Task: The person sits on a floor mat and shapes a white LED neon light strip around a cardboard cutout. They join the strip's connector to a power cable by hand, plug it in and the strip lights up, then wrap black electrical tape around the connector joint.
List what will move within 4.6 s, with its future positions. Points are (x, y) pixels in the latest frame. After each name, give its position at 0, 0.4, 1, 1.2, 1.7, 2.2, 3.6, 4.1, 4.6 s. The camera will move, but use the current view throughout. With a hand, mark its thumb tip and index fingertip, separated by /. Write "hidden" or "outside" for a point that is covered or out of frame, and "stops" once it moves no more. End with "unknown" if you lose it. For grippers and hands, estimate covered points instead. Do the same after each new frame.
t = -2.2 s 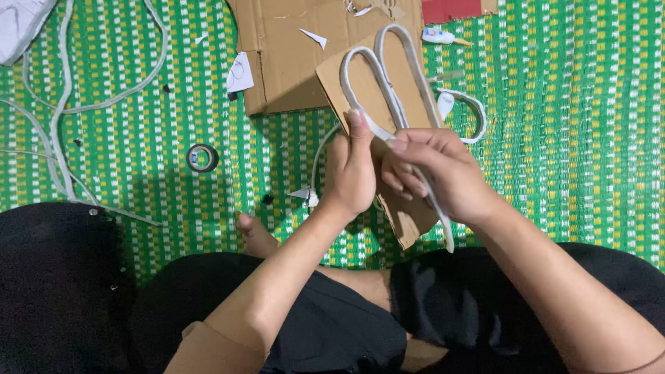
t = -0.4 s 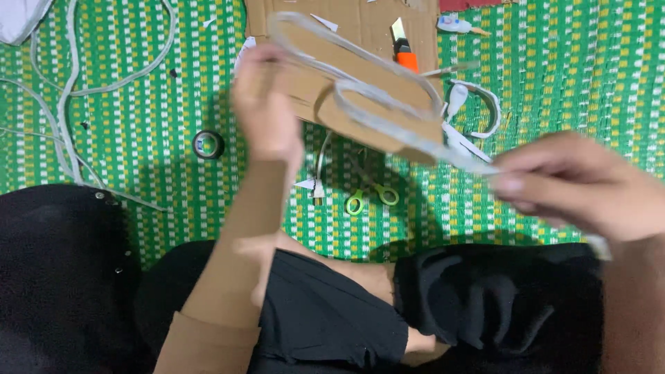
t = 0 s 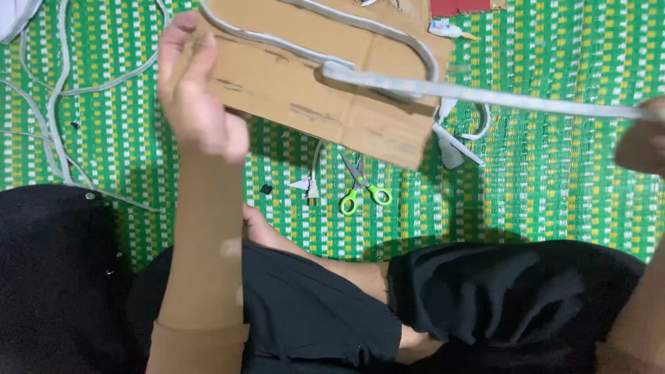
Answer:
cardboard cutout with traced outline: (317, 83) (319, 79) (354, 88) (359, 89) (345, 76) (353, 62) (341, 63) (388, 85) (366, 104)
white LED neon strip: (394, 80) (401, 76) (435, 105) (433, 113) (433, 113) (471, 94) (417, 130) (540, 52) hidden
left hand: (209, 50)/(191, 23) (221, 57)/(208, 32) (302, 69)/(274, 41) (329, 84)/(284, 53) (376, 111)/(366, 119) (345, 92)/(338, 89) (384, 109)/(309, 72) (351, 156)/(334, 93) (336, 146)/(329, 145)

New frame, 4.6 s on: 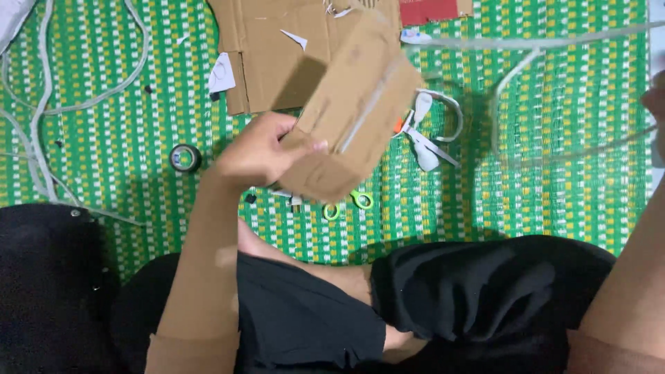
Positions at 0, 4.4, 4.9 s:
cardboard cutout with traced outline: (348, 109) (357, 106) (531, 34)
left hand: (318, 152)/(312, 152) (301, 64)/(306, 102) (351, 164)/(342, 150)

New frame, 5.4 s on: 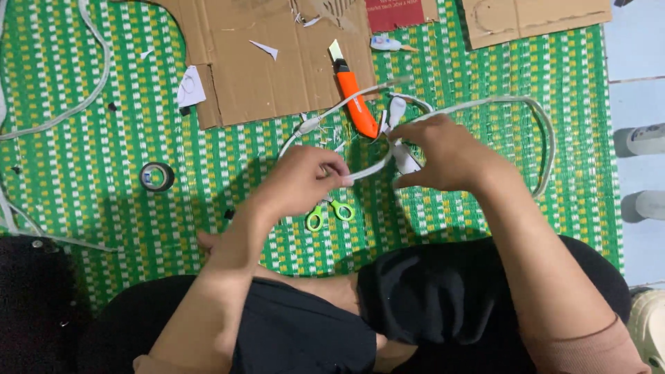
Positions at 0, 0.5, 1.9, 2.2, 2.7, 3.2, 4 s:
white LED neon strip: (488, 101) (436, 123) (444, 153) (443, 151) (451, 162) (467, 148) (502, 152)
left hand: (341, 182)/(345, 183) (320, 149)/(332, 136) (334, 172)/(362, 191) (347, 213)/(369, 219) (342, 197)/(351, 184) (275, 153)/(288, 157) (387, 213)/(383, 207)
right hand: (400, 183)/(397, 142) (466, 127)/(447, 116) (343, 164)/(346, 160) (352, 170)/(350, 163) (364, 168)/(364, 168) (339, 164)/(346, 141) (384, 119)/(385, 117)

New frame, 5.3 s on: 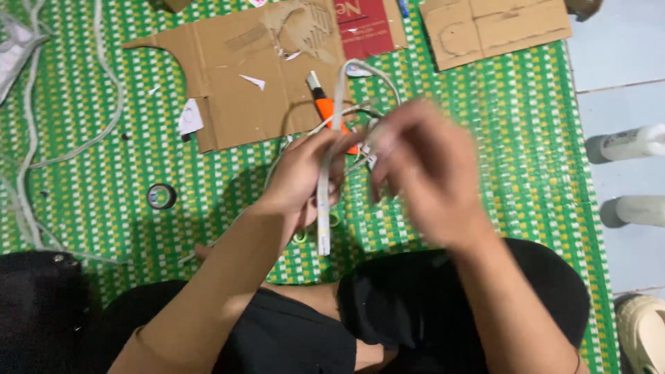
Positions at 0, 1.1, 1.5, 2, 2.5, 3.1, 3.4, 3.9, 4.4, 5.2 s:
white LED neon strip: (359, 64) (305, 148) (266, 137) (268, 137) (280, 137) (286, 134) (284, 133) (282, 138) (278, 133) (293, 131)
small two-pin connector: (372, 135) (366, 133) (339, 196) (334, 186) (342, 182) (344, 185) (342, 187) (370, 164) (348, 197) (359, 222)
left hand: (334, 133)/(344, 146) (274, 165)/(299, 157) (269, 189)/(313, 201) (326, 210)/(318, 195) (325, 190)/(322, 189) (335, 196)/(335, 182) (334, 193)/(335, 191) (283, 168)/(328, 201) (303, 193)/(331, 207) (321, 201)/(340, 227)
right hand: (377, 142)/(380, 141) (376, 124)/(374, 130) (345, 177)/(344, 195) (355, 180)/(354, 182) (370, 167)/(348, 173) (356, 192)/(355, 176) (356, 196)/(345, 144) (370, 159)/(387, 163) (350, 189)/(356, 185) (368, 213)/(382, 219)

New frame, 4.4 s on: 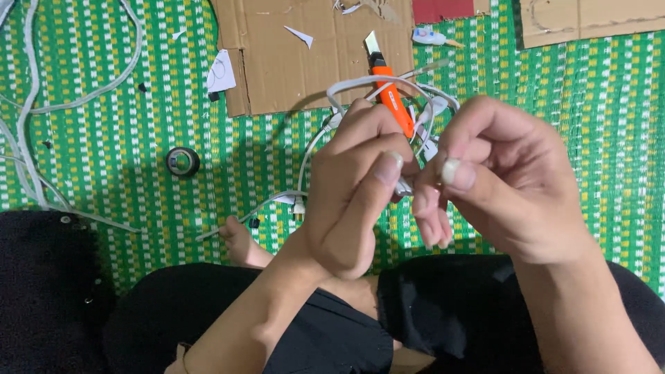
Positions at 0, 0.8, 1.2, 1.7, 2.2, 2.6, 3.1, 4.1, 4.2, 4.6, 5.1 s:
white LED neon strip: (400, 81) (411, 80) (412, 82) (412, 83) (418, 83) (421, 85) (414, 87) (412, 84) (411, 84) (409, 87) (412, 82)
small two-pin connector: (443, 179) (440, 208) (436, 205) (433, 204) (433, 222) (424, 217) (422, 211) (424, 208) (425, 208) (429, 207) (428, 194)
left hand: (395, 168)/(415, 187) (412, 181)/(420, 213) (410, 180)/(419, 212) (409, 176)/(416, 211) (417, 184)/(410, 231) (414, 174)/(396, 225) (410, 171)/(386, 218) (415, 168)/(400, 223) (416, 167)/(405, 226) (423, 164)/(423, 227) (416, 155)/(388, 215)
right hand: (451, 169)/(455, 164) (455, 198)/(474, 209) (450, 199)/(473, 208) (446, 198)/(472, 208) (445, 209)/(461, 221) (434, 203)/(450, 219) (430, 202)/(453, 217) (432, 199)/(461, 220) (434, 200)/(463, 221) (439, 199)/(468, 219) (434, 186)/(459, 213)

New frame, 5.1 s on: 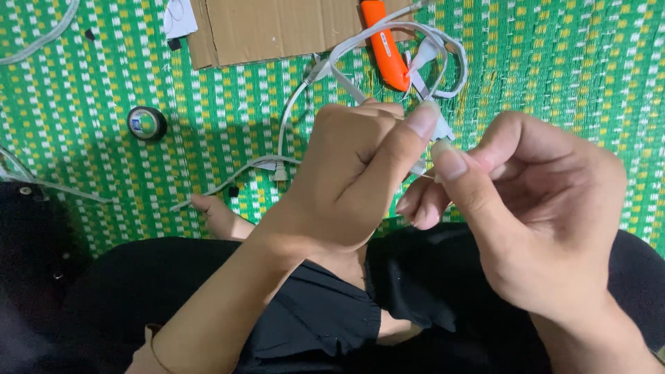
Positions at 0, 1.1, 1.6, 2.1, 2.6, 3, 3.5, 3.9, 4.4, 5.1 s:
white LED neon strip: (418, 27) (437, 30) (429, 22) (424, 26) (426, 30) (419, 37) (411, 37) (419, 35) (418, 38) (390, 40)
small two-pin connector: (435, 172) (452, 186) (457, 187) (453, 183) (452, 180) (448, 179) (442, 189) (439, 187) (438, 182) (457, 178)
left hand: (422, 128)/(386, 201) (418, 139)/(427, 171) (422, 145)/(445, 169) (424, 146)/(442, 168) (422, 148)/(433, 163) (420, 151)/(425, 156) (411, 155)/(430, 171) (414, 156)/(427, 170) (417, 159)/(429, 165) (427, 147)/(445, 153)
right hand: (442, 163)/(472, 195) (471, 168)/(464, 234) (479, 174)/(458, 215) (472, 172)/(457, 213) (470, 168)/(451, 212) (467, 165)/(447, 215) (461, 176)/(438, 227) (458, 177)/(435, 226) (457, 170)/(438, 220) (477, 165)/(463, 231)

